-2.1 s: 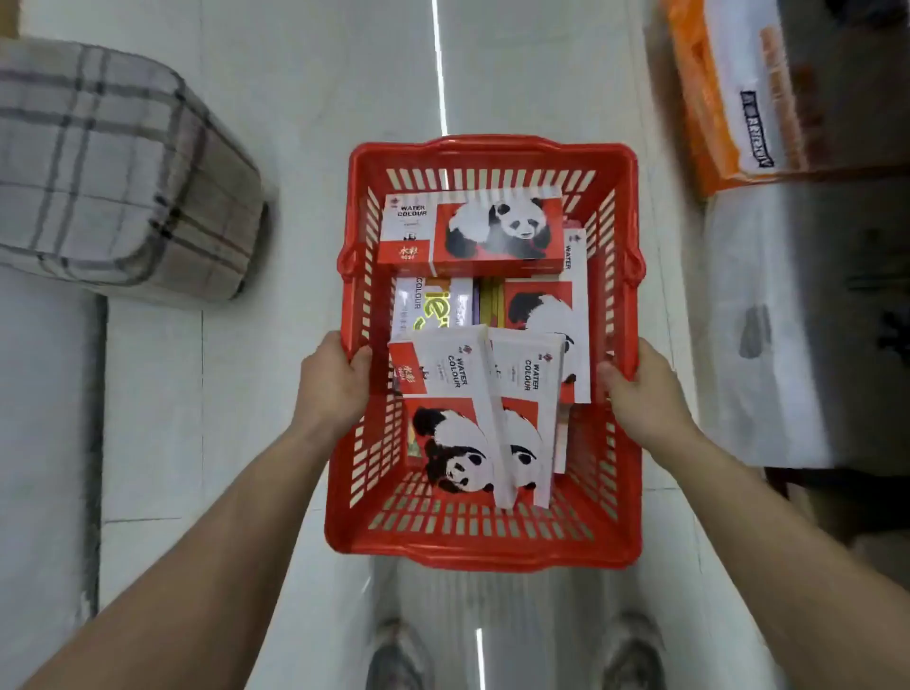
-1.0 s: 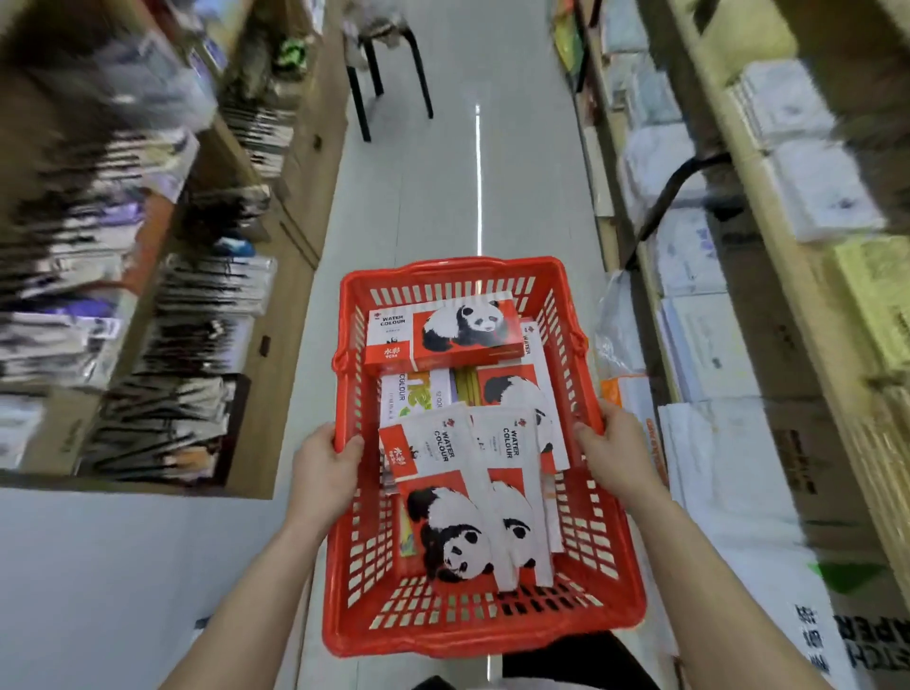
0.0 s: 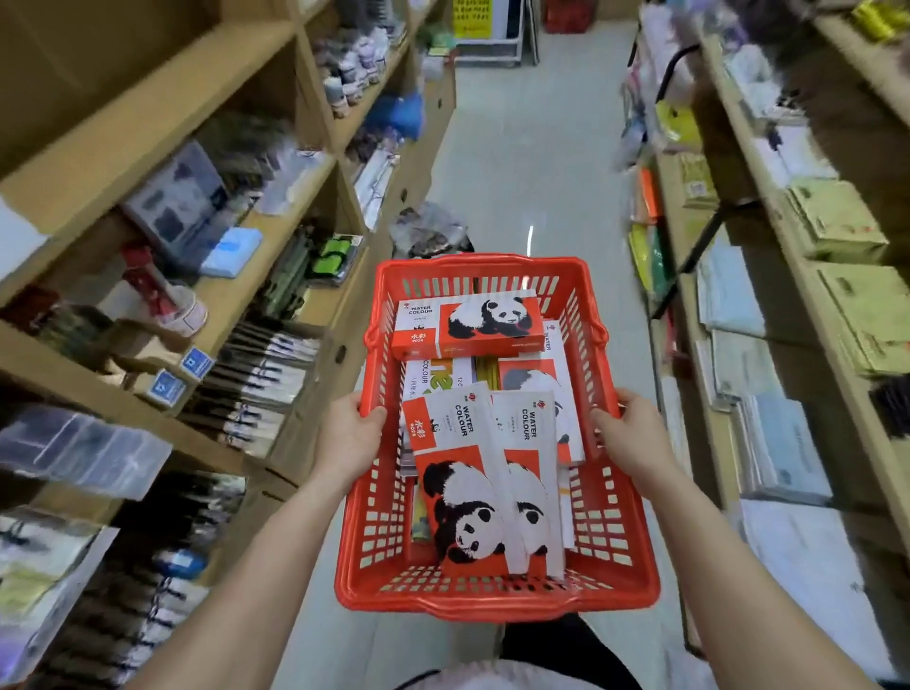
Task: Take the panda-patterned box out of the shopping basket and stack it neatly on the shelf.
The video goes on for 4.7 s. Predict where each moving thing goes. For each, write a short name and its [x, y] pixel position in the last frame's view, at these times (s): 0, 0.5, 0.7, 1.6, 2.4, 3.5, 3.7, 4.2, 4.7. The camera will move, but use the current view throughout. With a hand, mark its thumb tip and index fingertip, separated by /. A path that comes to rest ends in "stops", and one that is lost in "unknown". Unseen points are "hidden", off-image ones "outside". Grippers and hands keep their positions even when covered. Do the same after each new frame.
red shopping basket: [492, 434] [476, 210] [454, 178] [416, 178] [414, 170] stops
panda watercolour boxes: [472, 481] [472, 481] [472, 481] [472, 481] [406, 187] [410, 149] [398, 146] [374, 149] [372, 158]
panda watercolour boxes: [468, 324] [468, 324] [468, 324] [468, 324] [468, 324] [468, 324] [468, 324] [417, 160] [401, 163]
left hand: [382, 402]/[391, 403] [403, 202]/[406, 209] [391, 173]/[396, 175] [375, 173]/[376, 175] [397, 185]/[388, 187] [407, 152]/[402, 153] [394, 140]/[389, 146] [373, 145]/[368, 149] [370, 152]/[365, 159]
right hand: [590, 404]/[591, 403] [533, 186]/[527, 183] [504, 159]/[498, 153] [451, 174]/[450, 175] [424, 172]/[427, 174] [411, 128]/[417, 136] [418, 124]/[413, 134] [425, 156]/[441, 158] [407, 163]/[411, 173]

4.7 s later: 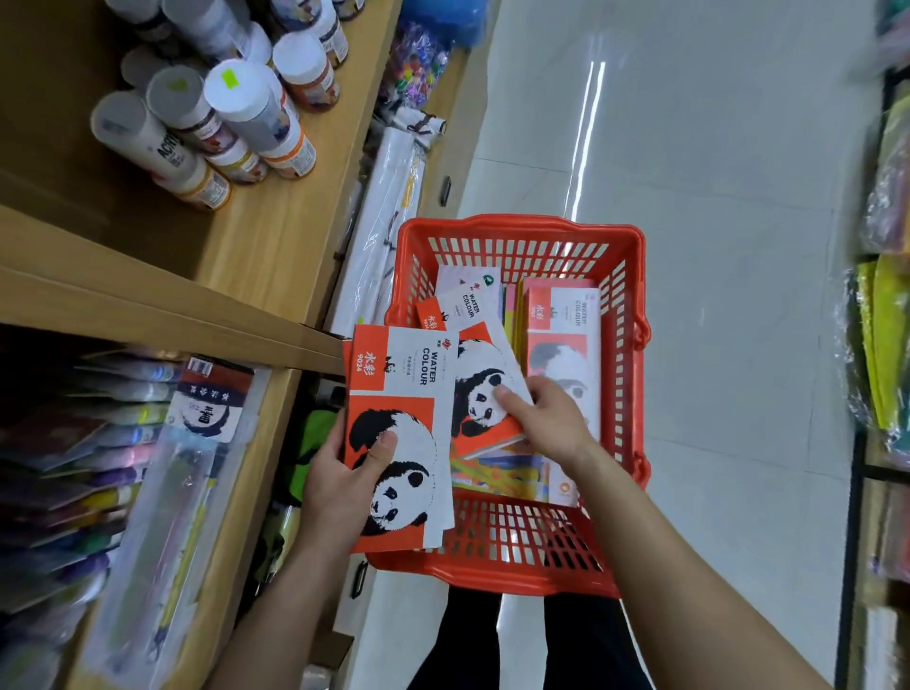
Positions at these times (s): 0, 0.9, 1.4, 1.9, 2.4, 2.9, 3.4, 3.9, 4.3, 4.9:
panda watercolour boxes: [400, 434] [400, 457] [397, 461] [401, 465] outside hidden hidden hidden hidden hidden
panda watercolour boxes: [476, 373] [538, 374] [530, 373] [551, 379] outside hidden hidden hidden hidden hidden
left hand: [395, 434]/[378, 411] [396, 456]/[378, 426] [395, 461]/[376, 429] [399, 455]/[385, 443] outside unknown
right hand: [496, 387]/[503, 400] [518, 424]/[581, 426] [521, 400]/[563, 398] [547, 416]/[594, 403] outside/[582, 567] unknown

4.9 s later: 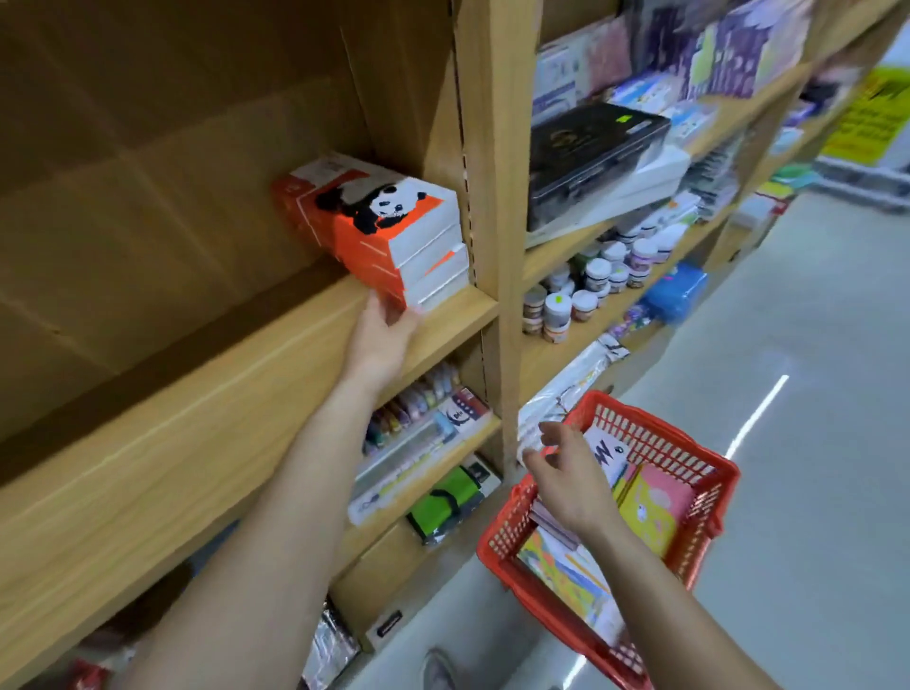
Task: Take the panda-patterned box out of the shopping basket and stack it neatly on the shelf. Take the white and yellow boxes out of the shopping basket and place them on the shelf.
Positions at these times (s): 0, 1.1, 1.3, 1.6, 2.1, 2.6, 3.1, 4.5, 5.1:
white Marie's watercolour boxes: [597, 462] [583, 470] [582, 472] [584, 470] [590, 468] [700, 518] [748, 572] [727, 548] [721, 483]
yellow and pink paint boxes: [654, 508] [654, 508] [654, 508] [654, 508] [654, 508] [654, 508] [648, 516] [644, 496] [602, 485]
left hand: [420, 308]/[398, 280] [553, 537]/[537, 496] [552, 534]/[539, 492] [555, 539]/[548, 496] [555, 534]/[556, 504] [589, 523]/[591, 513] [632, 541]/[600, 511] [626, 519]/[597, 484] [565, 521]/[542, 474]
right hand: [525, 445]/[533, 429] [572, 486]/[594, 510] [572, 485]/[592, 505] [576, 476]/[586, 498] [586, 480]/[595, 473] [690, 553]/[713, 524] [732, 615]/[745, 583] [717, 592]/[730, 564] [710, 534]/[743, 485]

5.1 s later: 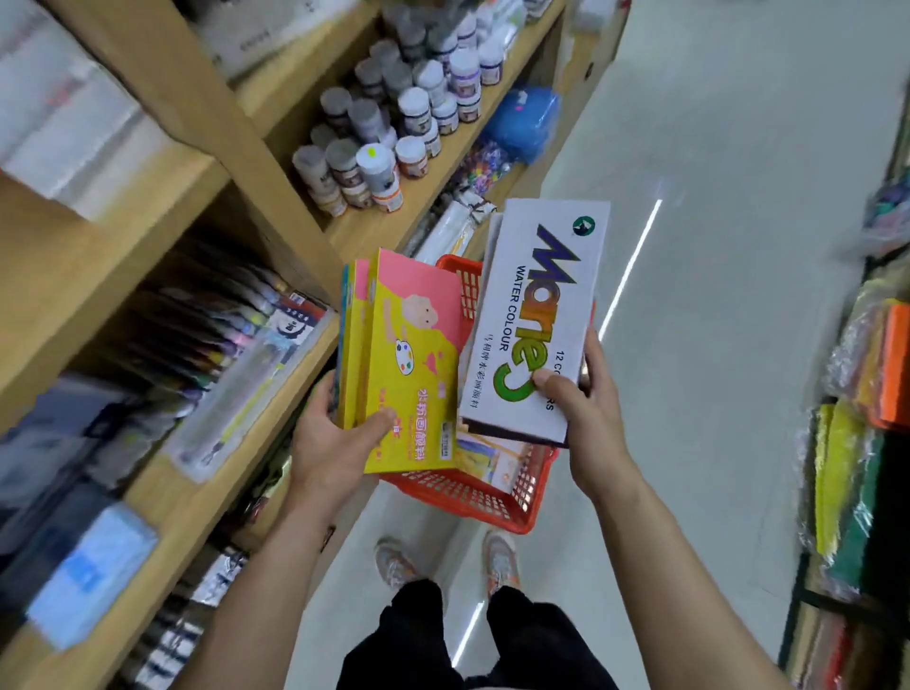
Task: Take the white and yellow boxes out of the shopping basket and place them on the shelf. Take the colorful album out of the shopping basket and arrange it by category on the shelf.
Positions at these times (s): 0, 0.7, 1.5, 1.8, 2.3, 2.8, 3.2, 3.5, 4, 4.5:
white Marie's watercolour boxes: [536, 320] [85, 403] outside outside outside outside outside outside outside hidden
yellow and pink paint boxes: [405, 363] outside outside outside outside outside outside outside hidden hidden
colourful landscape-print Dmast boxes: [488, 460] [488, 460] [488, 460] [488, 460] [488, 460] [488, 460] [488, 460] [488, 460] [488, 460] [458, 443]
left hand: [390, 412]/[355, 369] outside outside outside outside outside outside outside [387, 425]/[374, 397] [399, 407]/[392, 366]
right hand: [531, 377]/[561, 315] [152, 549]/[207, 322] outside outside outside outside [22, 370]/[4, 272] [158, 344]/[157, 287] [490, 424]/[503, 404] [450, 440]/[482, 423]

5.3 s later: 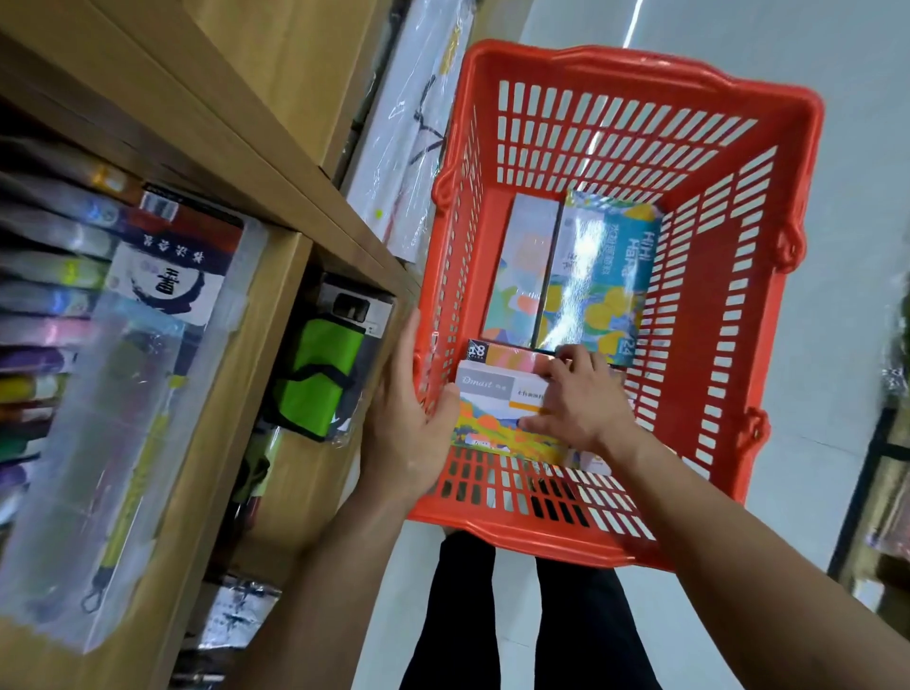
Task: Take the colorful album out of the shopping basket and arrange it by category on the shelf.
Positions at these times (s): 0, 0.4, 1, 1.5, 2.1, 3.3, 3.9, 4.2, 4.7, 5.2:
colourful landscape-print Dmast boxes: [519, 415] [518, 413] [525, 418] outside outside hidden hidden hidden hidden hidden
teal HiHi HaHa box: [600, 280] [600, 280] [600, 280] [600, 280] [581, 282] hidden hidden hidden hidden hidden
large pastel-patterned Dmast box: [520, 270] [520, 270] [520, 270] [520, 270] [510, 250] hidden hidden hidden hidden hidden
left hand: [447, 383]/[415, 308] [448, 383]/[415, 310] [451, 379]/[418, 308] [564, 328]/[550, 299] [572, 315]/[485, 268] unknown
right hand: [517, 424]/[539, 371] [506, 419]/[546, 368] [521, 436]/[547, 387] [814, 296]/[864, 289] [844, 367]/[853, 367] unknown

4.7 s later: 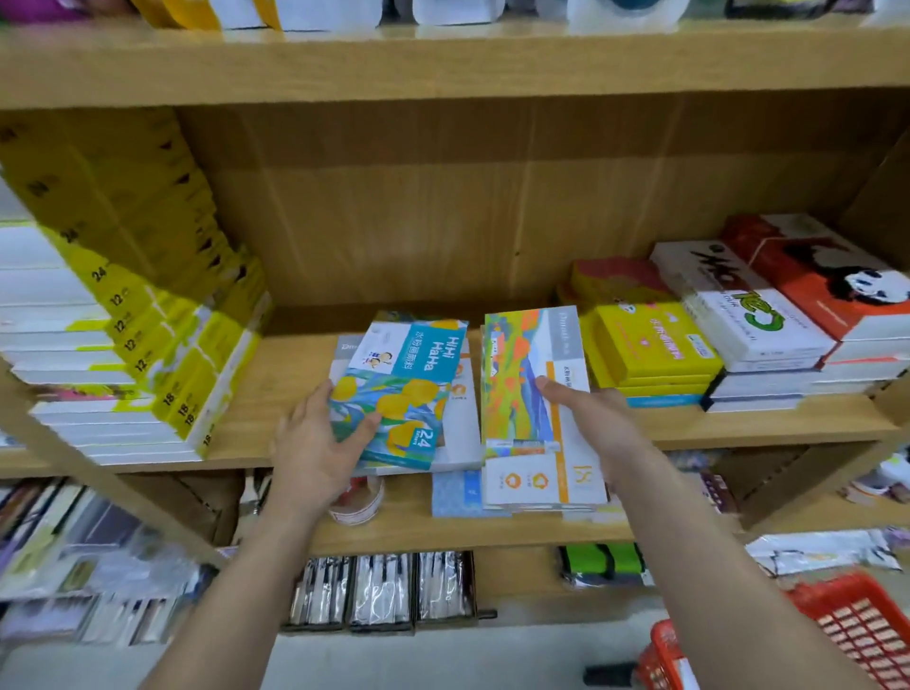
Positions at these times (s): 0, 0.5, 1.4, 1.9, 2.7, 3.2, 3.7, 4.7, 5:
colourful landscape-print Dmast boxes: [540, 405] [526, 403] [468, 355] [419, 354] stops
teal HiHi HaHa box: [400, 390] [414, 377] [542, 348] stops
large pastel-patterned Dmast box: [412, 420] [323, 386] [311, 379] [300, 372] stops
left hand: [374, 412]/[330, 386] [415, 412]/[371, 378] [371, 430]/[352, 378] [399, 430]/[395, 382] [614, 402]/[603, 362] [627, 401]/[597, 314] [635, 378]/[608, 333] [627, 419]/[587, 342] [621, 421]/[583, 352]
right hand: [540, 372]/[557, 389] [528, 375]/[534, 385] [460, 322]/[480, 343] [439, 332]/[441, 340] [672, 428]/[667, 405] [677, 430]/[674, 390] [665, 373]/[693, 325] [688, 433]/[714, 397] [664, 445]/[690, 404]

